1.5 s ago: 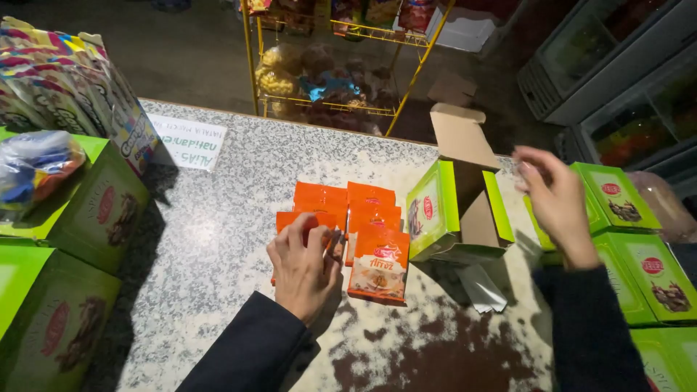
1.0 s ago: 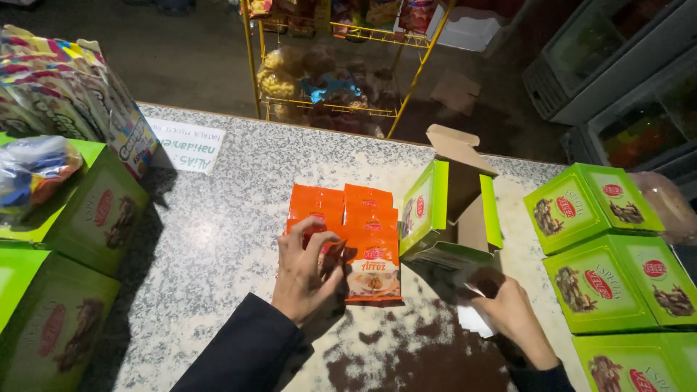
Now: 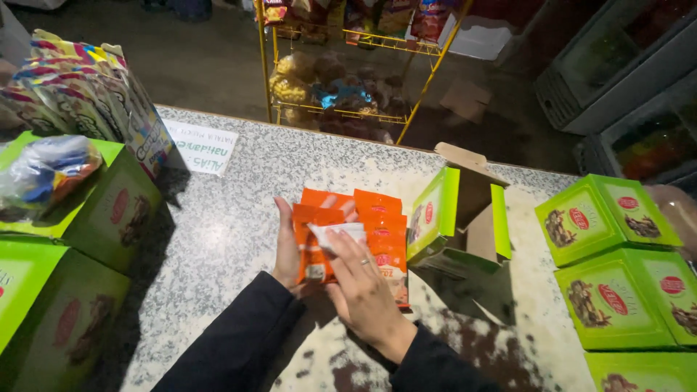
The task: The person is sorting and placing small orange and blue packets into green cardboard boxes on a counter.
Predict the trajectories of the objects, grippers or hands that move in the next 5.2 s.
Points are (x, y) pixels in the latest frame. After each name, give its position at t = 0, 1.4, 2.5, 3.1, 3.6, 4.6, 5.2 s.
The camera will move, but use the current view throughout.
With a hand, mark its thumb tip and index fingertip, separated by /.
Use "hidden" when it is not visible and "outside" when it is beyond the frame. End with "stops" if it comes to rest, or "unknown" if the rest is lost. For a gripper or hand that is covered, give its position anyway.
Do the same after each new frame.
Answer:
white paper wipe: (338, 234) (341, 229) (363, 200) (329, 216) (353, 220) (379, 216) (325, 252)
orange Arroz seasoning packet: (319, 244) (334, 212) (344, 227) (338, 244) (336, 239) (343, 235) (334, 218)
left hand: (279, 199)/(339, 197) (320, 211)/(344, 208) (323, 213)/(350, 214) (304, 204)/(369, 205) (290, 207)/(344, 193) (340, 224)/(356, 226) (324, 212)/(352, 223)
right hand: (330, 283)/(323, 257) (363, 259)/(345, 232) (337, 262)/(363, 201) (304, 296)/(323, 217) (306, 283)/(356, 219) (381, 235)/(372, 218) (332, 272)/(325, 262)

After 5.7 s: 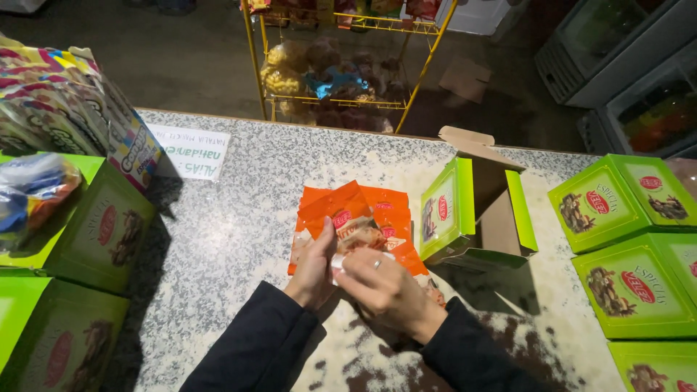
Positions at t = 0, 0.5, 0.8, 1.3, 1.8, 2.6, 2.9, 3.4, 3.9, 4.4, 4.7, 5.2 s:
white paper wipe: (339, 266) (370, 220) (348, 216) (328, 224) (362, 210) (601, 166) (478, 188) (494, 189) (400, 200) (376, 218) (375, 216) (389, 233)
orange Arroz seasoning packet: (343, 224) (346, 230) (347, 246) (344, 263) (347, 245) (532, 189) (481, 233) hidden hidden hidden hidden hidden
orange Arroz seasoning packet: (414, 277) (414, 277) (414, 277) (414, 277) (414, 277) (414, 277) (414, 277) (414, 277) (414, 277) (414, 277) (414, 277) (398, 313)
left hand: (330, 218)/(366, 231) (341, 226)/(360, 229) (321, 220)/(357, 206) (303, 219)/(369, 213) (337, 220)/(361, 220) (329, 221)/(367, 213) (328, 221)/(368, 214) (343, 232)/(368, 217) (337, 230)/(340, 213) (327, 227)/(336, 211) stops
right hand: (341, 279)/(337, 273) (384, 236)/(371, 224) (334, 286)/(345, 216) (318, 311)/(326, 230) (348, 249)/(372, 200) (563, 178)/(613, 148) (475, 214)/(482, 200) (488, 192)/(484, 187) (414, 232)/(396, 220) (349, 285)/(368, 232) (349, 282)/(367, 230) (393, 294)/(391, 266)

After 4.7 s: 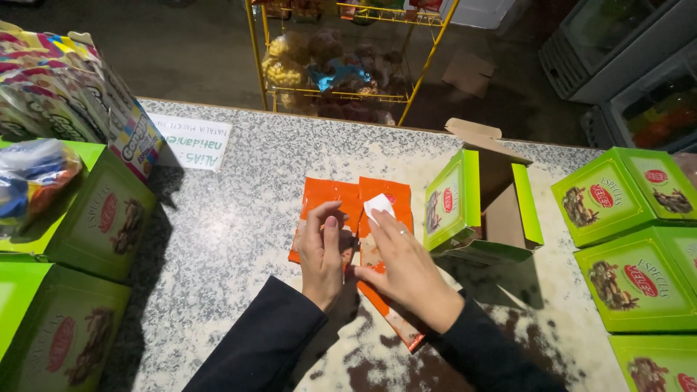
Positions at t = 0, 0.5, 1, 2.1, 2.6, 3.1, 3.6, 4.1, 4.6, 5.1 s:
white paper wipe: (378, 208) (391, 225) hidden (356, 210) (333, 246) (356, 212) (341, 227) (368, 197) (337, 214) (370, 202)
orange Arroz seasoning packet: (397, 308) (400, 305) (393, 280) (341, 223) (339, 209) (330, 207) (347, 210) (348, 224) (350, 231) (350, 225)
left hand: (327, 218)/(338, 202) (328, 217)/(339, 206) (350, 234)/(368, 207) (305, 211)/(373, 202) (334, 212)/(354, 229) (318, 199)/(349, 201) (326, 215)/(346, 226) (334, 205)/(348, 214) (318, 214)/(369, 208) (315, 214)/(374, 207)
right hand: (351, 275)/(370, 222) (395, 286)/(394, 259) (406, 264)/(411, 256) (360, 249)/(349, 221) (356, 269)/(332, 250) (372, 239)/(355, 216) (340, 275)/(327, 240) (352, 248)/(360, 202) (327, 289)/(334, 225) (334, 278)/(372, 204)

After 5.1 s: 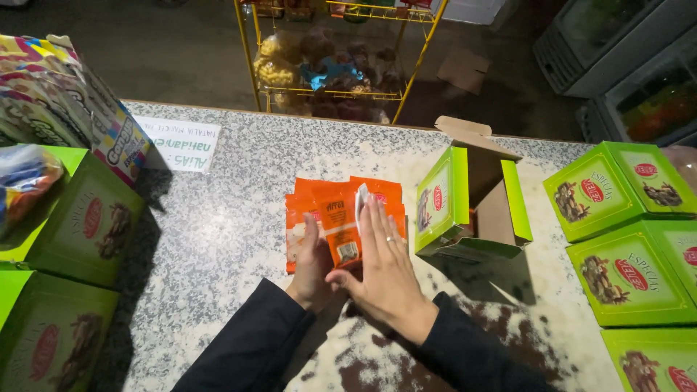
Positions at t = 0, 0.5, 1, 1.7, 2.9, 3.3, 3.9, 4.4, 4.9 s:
white paper wipe: (362, 201) (349, 215) (370, 219) (401, 224) (374, 210) (357, 217) (344, 209) (333, 219) (339, 215)
orange Arroz seasoning packet: (342, 225) (332, 213) (357, 218) (351, 224) (343, 213) (341, 215) (339, 231) (344, 247) (345, 250)
left hand: (306, 214)/(367, 206) (288, 213)/(348, 198) (355, 230)/(361, 194) (343, 208)/(355, 234) (332, 212)/(345, 222) (330, 213)/(346, 222) (322, 213)/(362, 200) (314, 212)/(359, 202) (325, 211)/(325, 248)
right hand: (327, 279)/(365, 203) (355, 253)/(350, 219) (342, 254)/(343, 220) (366, 231)/(377, 220) (385, 227)/(377, 219) (384, 250)/(358, 225) (341, 258)/(343, 210) (327, 289)/(337, 218) (331, 287)/(344, 212)

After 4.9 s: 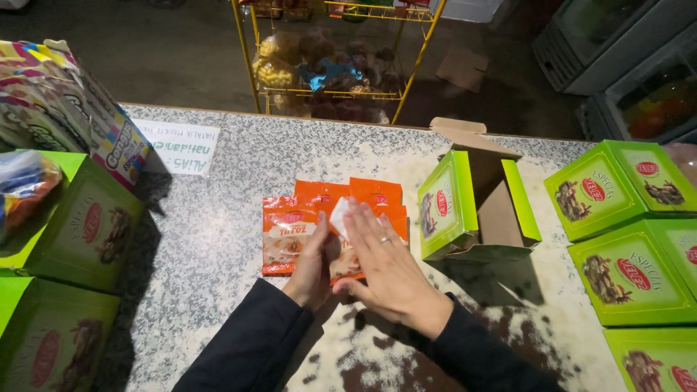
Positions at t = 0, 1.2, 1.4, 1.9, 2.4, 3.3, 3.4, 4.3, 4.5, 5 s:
white paper wipe: (340, 216) (611, 168) (558, 184) (481, 179) (516, 168) (398, 211) (378, 216) (342, 221) (350, 212) (345, 206)
orange Arroz seasoning packet: (345, 250) (549, 172) (514, 197) hidden hidden hidden hidden hidden hidden hidden
orange Arroz seasoning packet: (291, 235) (291, 235) (291, 235) (291, 235) (291, 235) (334, 200) (343, 206) (321, 218) (328, 226) (337, 234)
left hand: (325, 212)/(325, 248) (332, 226)/(357, 215) (332, 227)/(360, 215) (335, 230)/(362, 214) (334, 255)/(317, 204) (327, 195)/(339, 173) (328, 207)/(335, 198) (310, 205)/(340, 200) (322, 209)/(347, 208) (318, 205)/(356, 207)
right hand: (332, 288)/(344, 213) (573, 170)/(628, 126) (526, 192)/(550, 148) (478, 214)/(467, 202) (512, 176)/(534, 146) (403, 216)/(397, 207) (387, 225)/(377, 213) (361, 249)/(341, 231) (379, 240)/(357, 218) (325, 292)/(340, 213)

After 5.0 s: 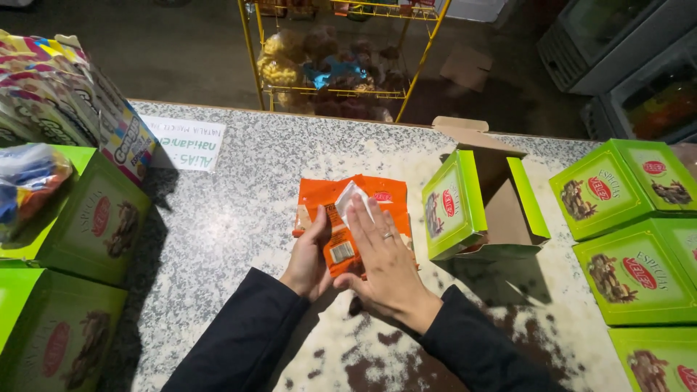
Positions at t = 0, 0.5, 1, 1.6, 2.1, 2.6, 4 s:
white paper wipe: (350, 203) (342, 203) (350, 202) (388, 254) (405, 221) (346, 247) (333, 219)
orange Arroz seasoning packet: (343, 230) (350, 239) (333, 227) (350, 218) (337, 216) (336, 216) (353, 263)
left hand: (323, 201)/(361, 204) (328, 210)/(369, 202) (275, 201)/(340, 183) (342, 224)/(356, 219) (316, 207)/(340, 198) (324, 210)/(355, 211) (309, 220)/(375, 205)
right hand: (330, 288)/(345, 210) (326, 286)/(345, 208) (362, 268)/(349, 216) (351, 236)/(358, 234) (401, 227)/(404, 225) (354, 270)/(347, 266) (349, 272)/(329, 235)

